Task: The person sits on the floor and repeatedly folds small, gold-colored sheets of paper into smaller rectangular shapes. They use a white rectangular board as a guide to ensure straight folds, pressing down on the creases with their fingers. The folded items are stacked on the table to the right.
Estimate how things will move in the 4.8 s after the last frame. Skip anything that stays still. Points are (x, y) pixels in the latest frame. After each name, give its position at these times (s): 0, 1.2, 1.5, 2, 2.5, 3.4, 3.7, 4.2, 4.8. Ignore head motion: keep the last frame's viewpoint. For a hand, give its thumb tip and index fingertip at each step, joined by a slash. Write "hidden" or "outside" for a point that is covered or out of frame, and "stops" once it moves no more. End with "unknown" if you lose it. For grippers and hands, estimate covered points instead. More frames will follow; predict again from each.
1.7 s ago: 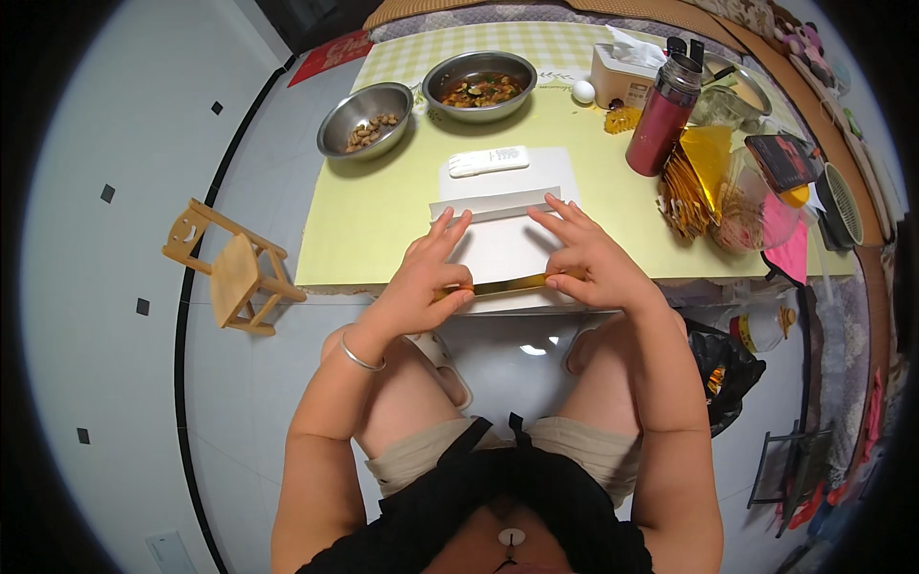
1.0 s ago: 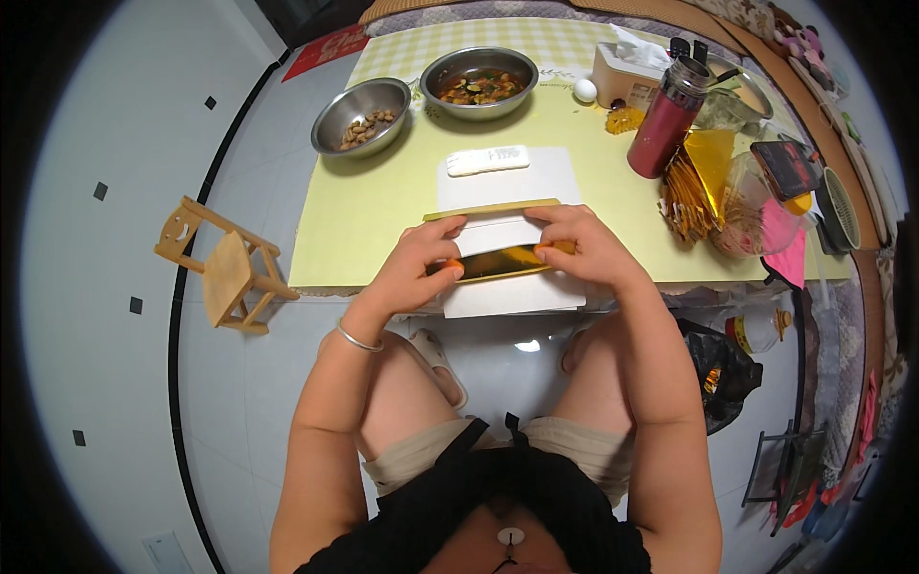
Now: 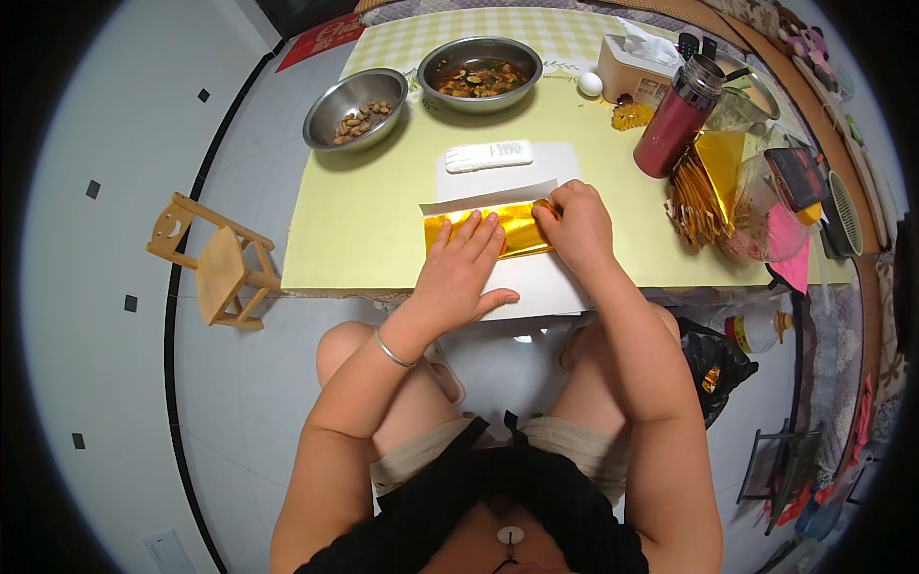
gold foil paper sheet: (497, 222) (486, 213) (490, 218) (484, 214) (477, 213) (491, 244) (492, 248) (492, 249) (505, 250)
left hand: (515, 297)/(499, 231) (500, 262)/(498, 240) (499, 249)/(486, 253) (493, 237)/(482, 244) (497, 236)/(484, 243) (463, 280)/(463, 266) (461, 253)/(449, 251) (460, 258)/(457, 245) (473, 243)/(472, 207)
right hand: (539, 211)/(553, 214) (542, 246)/(540, 238) (538, 234)/(543, 230) (522, 236)/(527, 199) (493, 296)/(502, 223) (498, 287)/(510, 270) (505, 273)/(516, 266) (505, 273)/(490, 238) (538, 216)/(515, 178)

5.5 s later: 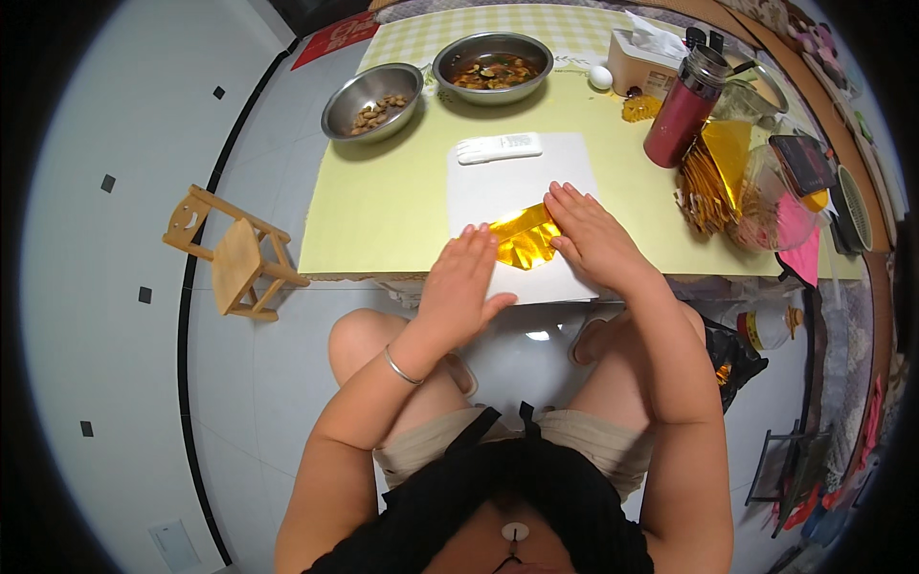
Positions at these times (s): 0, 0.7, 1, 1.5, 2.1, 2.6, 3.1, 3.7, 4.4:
gold foil paper sheet: (523, 238) (516, 256) (520, 269) (506, 210) (490, 201) (490, 206) (496, 221) (560, 193) (712, 160)
left hand: (504, 290)/(495, 236) (467, 268)/(476, 243) (488, 281)/(512, 251) (447, 239)/(449, 234) (423, 229)/(425, 220) (428, 232)/(420, 211) (439, 244)/(438, 234) (509, 218)/(506, 212) (699, 154)/(696, 170)
right hand: (556, 239)/(550, 197) (563, 267)/(548, 224) (547, 280)/(525, 236) (556, 216)/(559, 208) (553, 215)/(545, 202) (556, 212)/(547, 199) (556, 224)/(552, 226) (636, 202)/(631, 201) (766, 229)/(742, 219)

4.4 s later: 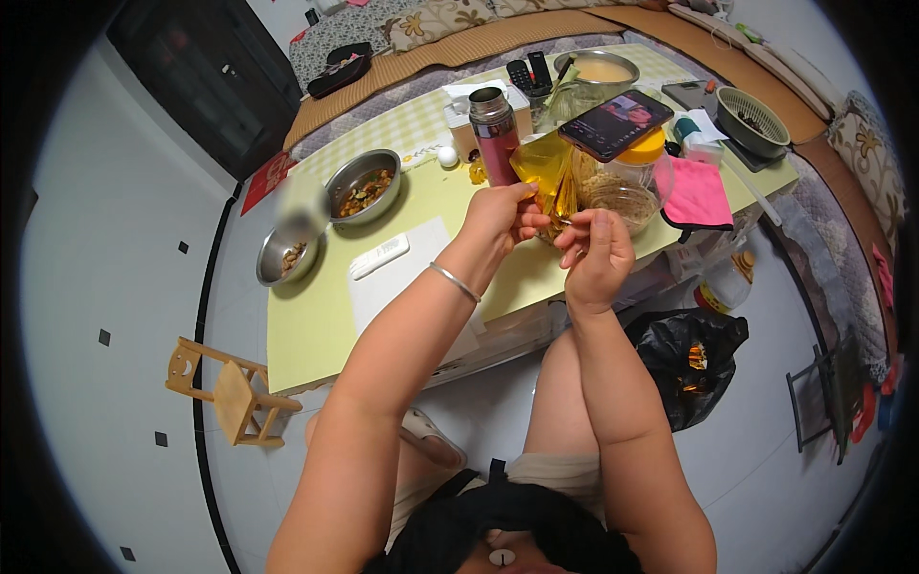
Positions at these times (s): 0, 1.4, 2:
gold foil paper sheet: (546, 179) (564, 168) (564, 168)
gold foil paper sheet: (406, 291) (406, 291) (392, 321)
left hand: (530, 182)/(535, 196) (376, 306)/(377, 291) (383, 388)/(379, 349)
right hand: (602, 213)/(575, 219) (458, 346)/(439, 322) (454, 338)/(450, 331)

